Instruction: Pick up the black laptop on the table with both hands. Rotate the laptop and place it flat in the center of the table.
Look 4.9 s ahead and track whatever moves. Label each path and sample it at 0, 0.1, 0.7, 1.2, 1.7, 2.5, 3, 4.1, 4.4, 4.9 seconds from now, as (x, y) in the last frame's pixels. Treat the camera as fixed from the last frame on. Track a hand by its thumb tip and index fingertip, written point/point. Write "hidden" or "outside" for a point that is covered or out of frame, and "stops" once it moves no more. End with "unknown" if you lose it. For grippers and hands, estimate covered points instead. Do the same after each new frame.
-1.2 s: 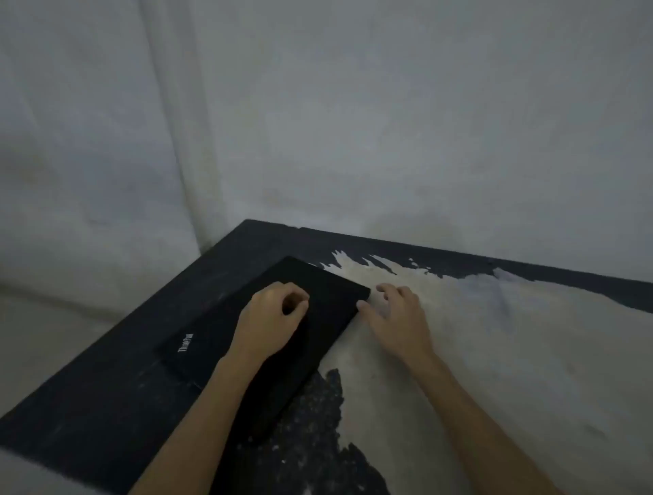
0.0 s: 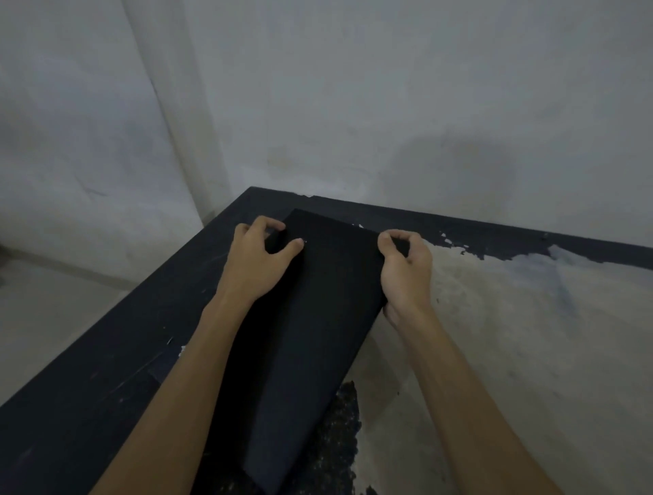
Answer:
black ThinkPad laptop: (291, 325) (313, 330) (414, 346) (405, 322) (393, 251) (429, 233) (438, 256) (576, 294) (565, 293) (551, 300)
left hand: (301, 240)/(286, 227) (311, 239)/(298, 224) (393, 217)/(384, 236) (364, 200)/(354, 217) (298, 174)/(302, 196) (315, 192)/(327, 209) (349, 205)/(336, 170) (467, 243)/(456, 222) (461, 248)/(466, 225) (460, 252)/(462, 240)
right hand: (381, 236)/(380, 235) (391, 233)/(390, 233) (453, 225)/(454, 226) (440, 223)/(433, 219) (461, 212)/(467, 240) (517, 217)/(541, 212) (531, 222)/(538, 207) (642, 264)/(644, 243) (629, 270)/(640, 255) (614, 277)/(615, 287)

